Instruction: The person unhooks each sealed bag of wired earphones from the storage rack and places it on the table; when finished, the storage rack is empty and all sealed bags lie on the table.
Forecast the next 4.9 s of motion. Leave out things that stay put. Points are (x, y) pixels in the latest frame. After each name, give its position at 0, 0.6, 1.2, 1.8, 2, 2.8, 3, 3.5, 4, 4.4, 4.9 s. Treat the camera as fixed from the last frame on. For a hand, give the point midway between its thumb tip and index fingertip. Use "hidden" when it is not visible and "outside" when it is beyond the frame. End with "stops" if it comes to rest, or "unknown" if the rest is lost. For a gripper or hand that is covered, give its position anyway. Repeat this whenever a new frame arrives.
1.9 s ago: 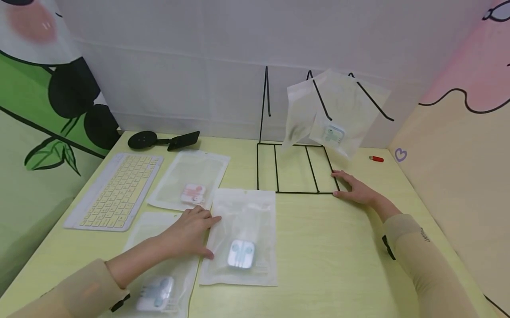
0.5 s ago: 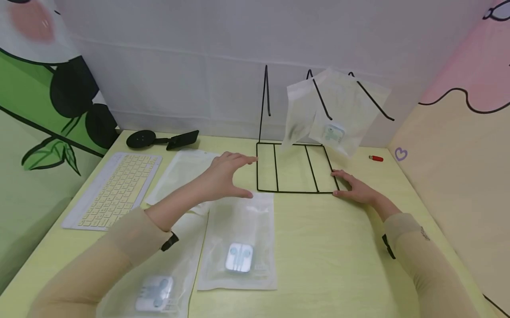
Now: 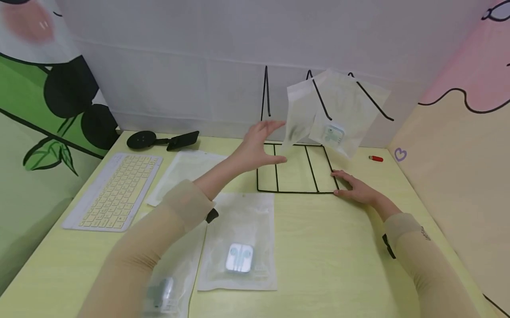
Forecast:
sealed bag with black earphones: (301, 112) (301, 112) (301, 110) (300, 113) (303, 113) (302, 117) (302, 118) (302, 121) (301, 123) (302, 125) (302, 132)
left hand: (279, 141) (295, 120) (286, 123) (280, 122) (281, 123) (280, 133) (280, 138) (278, 141) (273, 143) (273, 144) (271, 149)

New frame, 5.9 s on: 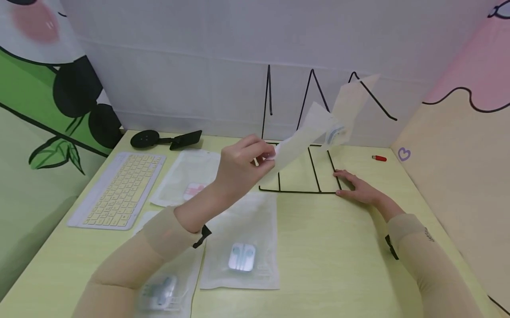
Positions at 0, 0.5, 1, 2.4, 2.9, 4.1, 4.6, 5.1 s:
sealed bag with black earphones: (296, 144) (283, 154) (274, 177) (295, 237) (308, 255) (314, 253) stops
left hand: (263, 155) (251, 163) (248, 173) (270, 223) (279, 239) (275, 224) (259, 176) (256, 171)

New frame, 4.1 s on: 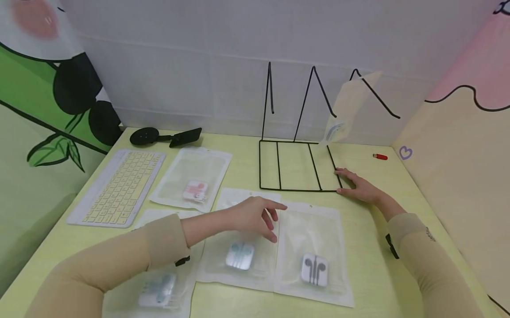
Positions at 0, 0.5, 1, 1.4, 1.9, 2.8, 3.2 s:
left hand: (274, 223) (259, 175) (256, 170) (257, 170) unknown

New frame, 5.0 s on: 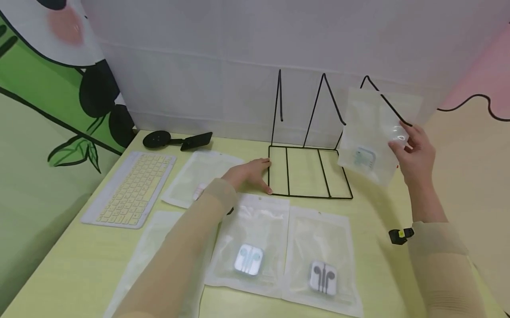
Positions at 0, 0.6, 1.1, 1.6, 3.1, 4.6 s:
sealed bag with teal earphones: (378, 135) (391, 152) (404, 170) (421, 189) (400, 250) (393, 253)
right hand: (386, 133) (405, 147) (421, 163) (438, 178) (408, 230) (399, 212)

